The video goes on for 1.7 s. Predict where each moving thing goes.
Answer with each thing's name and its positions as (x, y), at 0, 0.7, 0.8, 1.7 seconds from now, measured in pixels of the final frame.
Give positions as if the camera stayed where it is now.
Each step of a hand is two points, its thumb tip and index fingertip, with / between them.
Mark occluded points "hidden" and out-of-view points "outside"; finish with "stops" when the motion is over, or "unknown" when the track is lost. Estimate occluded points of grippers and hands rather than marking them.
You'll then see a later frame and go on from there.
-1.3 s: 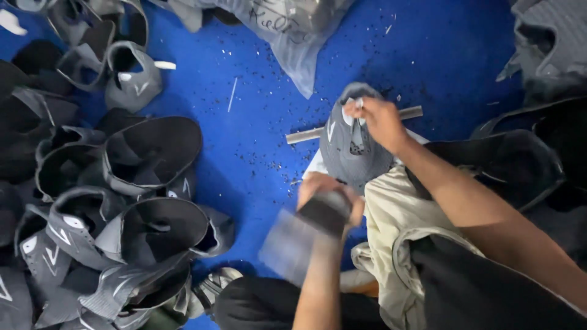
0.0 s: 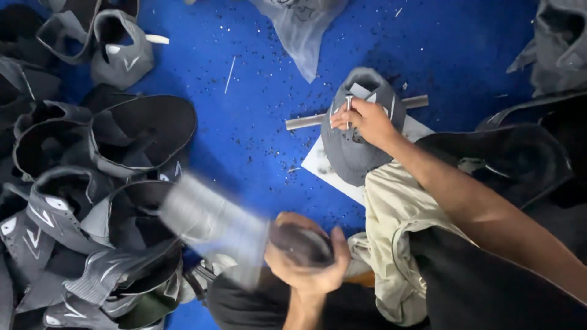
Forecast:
flat metal striking bar with taped handle: (240, 234) (288, 258) (337, 151) (276, 156)
thin metal hole punch: (349, 113) (350, 116) (350, 112) (355, 83)
left hand: (338, 227)/(309, 222) (337, 205)/(313, 198) (341, 195)/(324, 193) (334, 206)/(300, 195)
right hand: (344, 113)/(339, 115) (346, 112)/(343, 115) (348, 122)/(341, 115) (349, 81)/(347, 83)

